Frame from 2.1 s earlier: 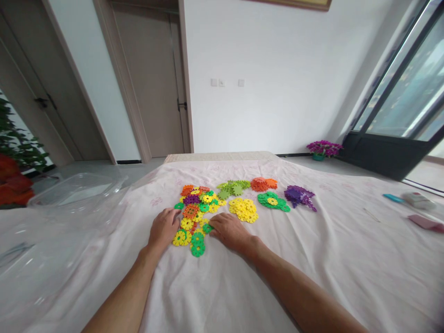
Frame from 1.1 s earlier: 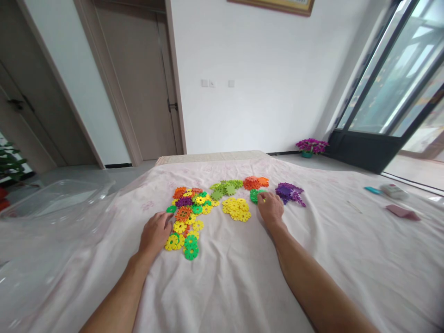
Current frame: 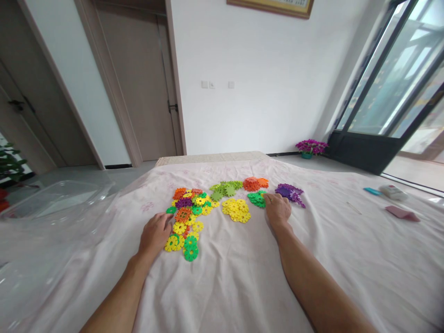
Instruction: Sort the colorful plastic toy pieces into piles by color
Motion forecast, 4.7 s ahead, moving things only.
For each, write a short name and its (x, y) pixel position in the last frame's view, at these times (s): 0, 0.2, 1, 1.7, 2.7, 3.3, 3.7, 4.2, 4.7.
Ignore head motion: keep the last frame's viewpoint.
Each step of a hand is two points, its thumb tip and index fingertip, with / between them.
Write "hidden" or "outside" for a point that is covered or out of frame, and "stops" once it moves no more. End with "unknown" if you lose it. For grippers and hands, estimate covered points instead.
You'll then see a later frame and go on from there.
green flower disc: (190, 242) (190, 242) (190, 242) (190, 242) (190, 242) (190, 242) (190, 242) (194, 243) (220, 210)
right hand: (266, 195)/(265, 196) (261, 193)/(259, 193) (217, 222)/(213, 222) (193, 265)/(188, 255) (264, 193)/(263, 196) (225, 215)/(221, 215) (196, 254)/(190, 235) (195, 248)/(194, 243) (225, 210)/(222, 210)

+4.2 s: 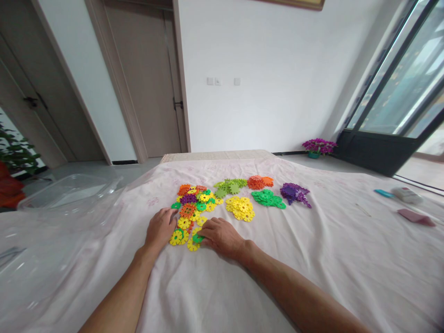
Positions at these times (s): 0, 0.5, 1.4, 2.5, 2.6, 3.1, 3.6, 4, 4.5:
green flower disc: (198, 239) (224, 207) hidden hidden hidden hidden hidden hidden hidden
yellow flower disc: (202, 220) (202, 220) (202, 220) (211, 227) (211, 227) (216, 220) (238, 205) hidden hidden
right hand: (200, 243)/(199, 238) (229, 207)/(226, 207) (252, 199)/(245, 196) (209, 231)/(209, 222) (209, 232)/(211, 224) (218, 220)/(216, 220) (237, 203)/(235, 201) (229, 212)/(222, 212) (214, 224)/(211, 210)

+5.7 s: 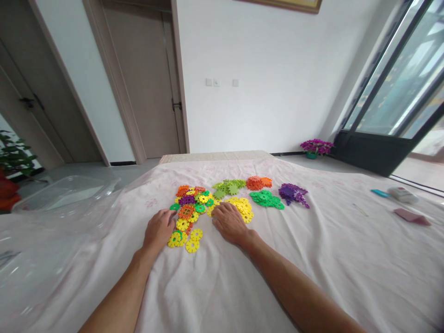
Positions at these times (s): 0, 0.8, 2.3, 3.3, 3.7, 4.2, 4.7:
small bunch of yellow discs: (194, 241) (194, 241) (194, 241) (195, 246) (198, 248) (200, 239) (204, 232)
right hand: (214, 219)/(213, 217) (214, 218)/(214, 220) (210, 238)/(203, 234) (200, 256)/(191, 248) (198, 259)/(193, 244) (205, 239)/(197, 237) (209, 233)/(200, 229)

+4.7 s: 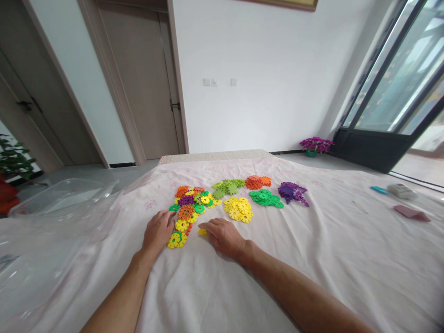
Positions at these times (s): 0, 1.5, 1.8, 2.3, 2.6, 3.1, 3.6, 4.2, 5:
small bunch of yellow discs: (203, 232) (221, 209) (246, 192) (254, 194) hidden hidden hidden hidden hidden
pile of mixed-color discs: (188, 213) (188, 213) (188, 213) (188, 213) (188, 213) (188, 213) (190, 204) (187, 212) (186, 217)
left hand: (171, 220)/(175, 214) (172, 219)/(175, 214) (172, 219)/(175, 214) (172, 220)/(175, 214) (172, 219)/(175, 214) (172, 209)/(177, 204) (221, 213)/(220, 203) (207, 216)/(212, 208) (208, 196)/(207, 195)
right hand: (208, 234)/(199, 229) (223, 215)/(217, 207) (249, 194)/(247, 187) (256, 193)/(255, 190) (253, 198)/(250, 194) (254, 199)/(250, 195) (255, 202)/(249, 197) stops

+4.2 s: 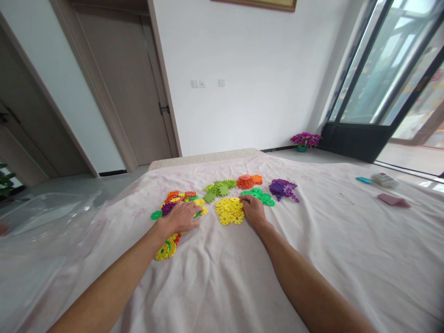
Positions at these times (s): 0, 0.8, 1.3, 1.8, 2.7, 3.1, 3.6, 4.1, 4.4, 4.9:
pile of mixed-color discs: (178, 217) (177, 223) (174, 228) (168, 232) (166, 236) stops
yellow flower disc: hidden hidden hidden hidden (194, 227) (196, 223) (224, 208) hidden hidden hidden
left hand: (198, 221)/(203, 212) (199, 200)/(198, 199) (193, 213)/(195, 206) (174, 200)/(175, 198) (152, 222)/(156, 218) stops
right hand: (245, 202)/(239, 198) (245, 202)/(239, 198) (245, 202)/(238, 198) (246, 202)/(239, 197) (195, 236)/(196, 227) (197, 226)/(201, 230) (221, 208)/(223, 212) (208, 223)/(205, 223) (185, 251)/(186, 235) (191, 236)/(194, 240)

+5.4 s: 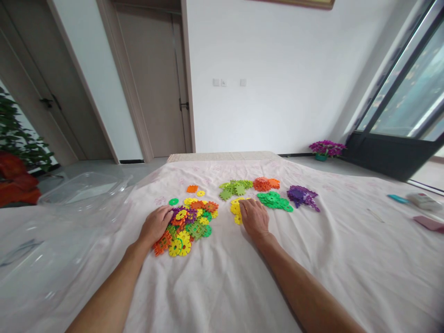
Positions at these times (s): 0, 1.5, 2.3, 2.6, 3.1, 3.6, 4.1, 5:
lime green flower disc: (195, 230) (207, 230) hidden hidden hidden hidden hidden hidden
green flower disc: (206, 231) (206, 231) (206, 231) (206, 231) (206, 235) (242, 203) hidden hidden
right hand: (242, 204)/(240, 206) (208, 233)/(206, 233) (228, 212)/(227, 201) (223, 220)/(217, 218) (207, 241)/(209, 236) (246, 201)/(243, 202) (273, 198)/(271, 192) (209, 233)/(204, 226)

